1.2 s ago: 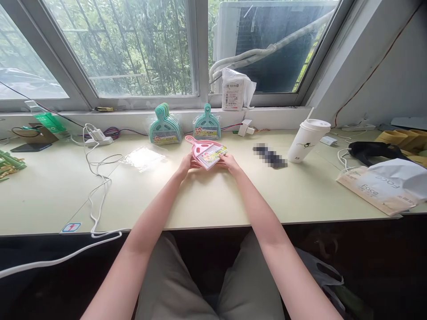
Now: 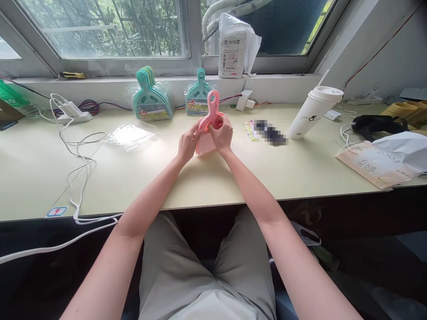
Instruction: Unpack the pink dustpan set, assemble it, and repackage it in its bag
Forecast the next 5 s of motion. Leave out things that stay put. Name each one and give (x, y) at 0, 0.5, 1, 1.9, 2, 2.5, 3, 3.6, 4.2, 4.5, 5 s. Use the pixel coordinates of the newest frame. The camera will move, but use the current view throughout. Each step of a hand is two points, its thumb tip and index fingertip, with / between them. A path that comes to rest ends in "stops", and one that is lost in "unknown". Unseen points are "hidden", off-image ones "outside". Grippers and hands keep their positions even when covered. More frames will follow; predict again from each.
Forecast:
pink dustpan: (210, 130) (192, 119) (189, 147) (212, 146) (213, 147) (216, 149) (217, 148) (218, 148) (210, 151) (207, 138) (195, 132)
pink hand brush with white bristles: (209, 130) (208, 129) (228, 147) (210, 143) (211, 143) (215, 145) (216, 145) (216, 145) (210, 148) (208, 136) (195, 132)
left hand: (202, 129)/(201, 120) (181, 119)/(181, 110) (174, 135)/(171, 142) (192, 143)/(195, 133) (190, 144)/(194, 132) (194, 142)/(197, 145) (195, 145)/(200, 145) (192, 144)/(201, 146) (188, 136)/(194, 128) (207, 131)/(203, 124) (189, 129)/(187, 127)
right hand: (209, 121)/(213, 121) (207, 115)/(212, 118) (224, 142)/(230, 140) (209, 142)/(211, 142) (208, 143)/(209, 143) (208, 144)/(209, 146) (208, 145)/(209, 146) (209, 145)/(210, 146) (202, 143)/(204, 142) (205, 125)/(209, 122) (231, 135)/(232, 130)

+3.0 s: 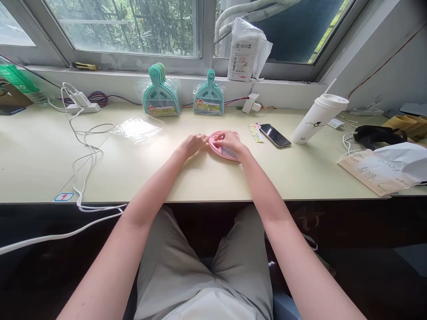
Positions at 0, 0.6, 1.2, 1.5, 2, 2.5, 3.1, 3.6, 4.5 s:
pink dustpan: (223, 147) (223, 147) (216, 149) (215, 136) (203, 129) (190, 129) (190, 129) (200, 130) (207, 124)
pink hand brush with white bristles: (222, 144) (222, 144) (216, 147) (215, 134) (202, 129) (190, 128) (190, 128) (200, 129) (206, 122)
colorful paper label card: (256, 132) (256, 132) (256, 132) (256, 132) (256, 131) (224, 135) (223, 138) (229, 124) (214, 132)
left hand: (202, 142)/(207, 142) (200, 141)/(207, 144) (197, 133)/(203, 125) (215, 129)/(211, 122) (197, 126)/(195, 124) (184, 127)/(180, 122) (184, 127)/(182, 122) (197, 125)/(194, 122) (205, 135)/(201, 121)
right hand: (215, 143)/(215, 144) (215, 144)/(216, 144) (209, 140)/(211, 140) (214, 123)/(217, 121) (236, 135)/(238, 131) (228, 140)/(222, 137) (226, 140)/(217, 137) (231, 121)/(230, 122) (214, 129)/(215, 127)

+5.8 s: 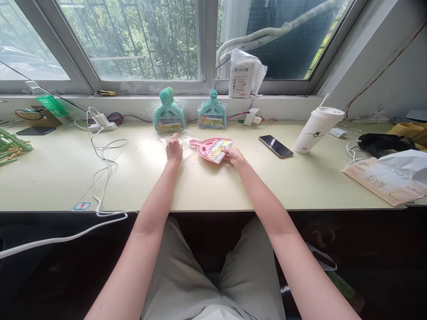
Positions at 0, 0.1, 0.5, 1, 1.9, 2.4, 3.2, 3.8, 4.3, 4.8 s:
pink dustpan: (213, 149) (215, 148) (207, 150) (213, 138) (219, 130) (215, 130) (219, 128) (218, 128) (219, 130) (206, 135)
pink hand brush with white bristles: (211, 148) (214, 147) (206, 149) (212, 136) (217, 128) (213, 128) (217, 126) (217, 125) (217, 128) (204, 132)
clear plastic bag: (176, 142) (177, 139) (181, 135) (190, 122) (214, 130) (211, 132) (213, 129) (212, 130) (217, 133) (205, 138)
colorful paper label card: (222, 151) (224, 149) (215, 151) (221, 143) (228, 138) (224, 138) (226, 136) (224, 135) (223, 139) (211, 143)
left hand: (179, 146)/(182, 136) (176, 144)/(177, 131) (178, 141)/(179, 130) (193, 133)/(180, 123) (212, 140)/(214, 134) (213, 141)/(197, 127) (214, 153)/(225, 146) (209, 137)/(197, 130) (210, 139)/(212, 138) (199, 141)/(199, 136)
right hand: (222, 151)/(221, 146) (223, 150)/(222, 144) (216, 149)/(216, 145) (219, 141)/(222, 139) (222, 142)/(226, 137) (223, 139)/(224, 137) (225, 137)/(226, 136) (224, 136)/(226, 135) (225, 139)/(227, 136) (225, 137)/(221, 137)

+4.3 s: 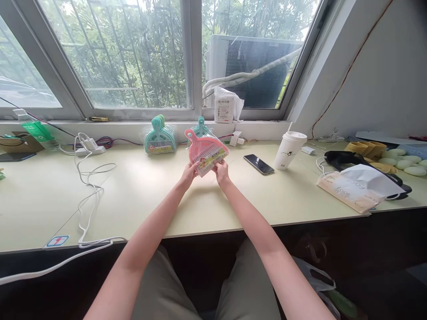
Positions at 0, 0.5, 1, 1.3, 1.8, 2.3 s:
pink dustpan: (207, 152) (196, 157) (191, 159) (193, 165) (201, 166) (202, 156)
pink hand brush with white bristles: (206, 150) (194, 155) (190, 157) (192, 163) (200, 164) (202, 154)
clear plastic bag: (206, 156) (195, 160) (190, 162) (193, 167) (201, 168) (202, 158)
colorful paper label card: (211, 160) (201, 164) (193, 166) (196, 172) (202, 175) (202, 163)
left hand: (200, 161)/(202, 159) (189, 163)/(190, 158) unknown
right hand: (214, 160)/(215, 157) (214, 158)/(210, 158) (208, 162)/(206, 163) (211, 162)/(208, 162) (212, 166)/(215, 160) (214, 162)/(216, 161)

